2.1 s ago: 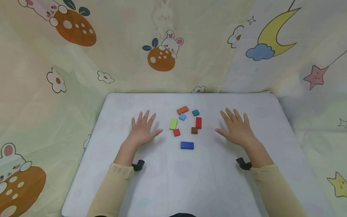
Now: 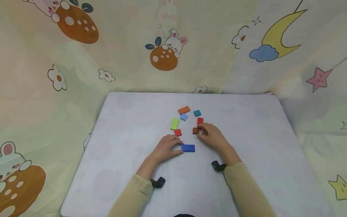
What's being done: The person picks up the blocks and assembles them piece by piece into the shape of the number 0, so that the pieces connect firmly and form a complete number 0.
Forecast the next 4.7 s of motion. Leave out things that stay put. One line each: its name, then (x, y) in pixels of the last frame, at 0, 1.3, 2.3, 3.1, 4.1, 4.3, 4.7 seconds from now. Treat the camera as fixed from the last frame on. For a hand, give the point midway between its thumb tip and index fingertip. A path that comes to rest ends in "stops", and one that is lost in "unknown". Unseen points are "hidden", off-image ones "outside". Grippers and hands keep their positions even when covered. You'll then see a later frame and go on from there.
brown square block: (196, 131) (196, 132) (198, 141) stops
left hand: (185, 149) (185, 149) (185, 149) (185, 149) (179, 134) stops
right hand: (198, 132) (197, 133) (199, 143) stops

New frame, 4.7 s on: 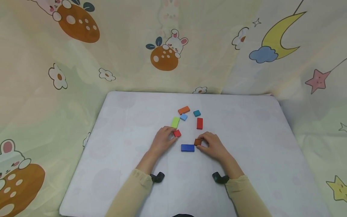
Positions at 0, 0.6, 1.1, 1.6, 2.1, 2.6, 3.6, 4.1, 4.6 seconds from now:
red square block: (177, 133) (177, 141) stops
red rectangular block: (200, 124) (200, 124) (200, 124) (200, 124) (200, 124) (200, 124) (200, 123) (198, 130) (197, 132)
left hand: (178, 134) (178, 142) stops
right hand: (199, 144) (198, 144) (199, 144) (198, 144) (199, 141) (204, 124) (202, 124) (200, 130) (199, 132)

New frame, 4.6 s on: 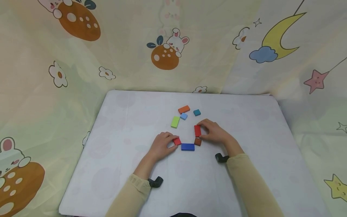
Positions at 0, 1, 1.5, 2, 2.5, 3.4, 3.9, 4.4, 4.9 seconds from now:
lime green rectangular block: (175, 122) (175, 122) (175, 122) (175, 122) (175, 122) (176, 122) (175, 126) (177, 130) (177, 130)
left hand: (179, 142) (179, 142) (179, 142) (178, 140) (174, 123) (175, 122) (175, 126) (176, 130) (176, 127)

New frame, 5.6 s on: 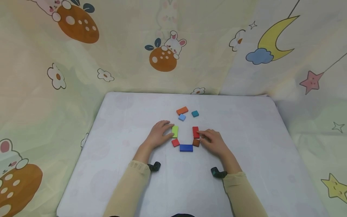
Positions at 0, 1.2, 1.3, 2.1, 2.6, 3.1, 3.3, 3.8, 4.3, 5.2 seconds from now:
teal square block: (195, 113) (195, 113) (195, 113) (195, 113) (195, 113) (195, 113) (194, 114) (192, 121) stops
right hand: (200, 136) (200, 136) (200, 136) (203, 118) (199, 112) (198, 113) (198, 114) (195, 120) stops

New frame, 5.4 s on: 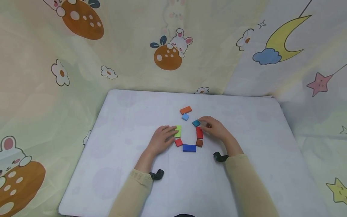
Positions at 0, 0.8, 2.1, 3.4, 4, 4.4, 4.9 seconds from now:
light blue square block: (185, 118) (185, 118) (186, 117) (181, 120) stops
left hand: (178, 135) (178, 135) (185, 117) (182, 120) (181, 122) (180, 121) (180, 124)

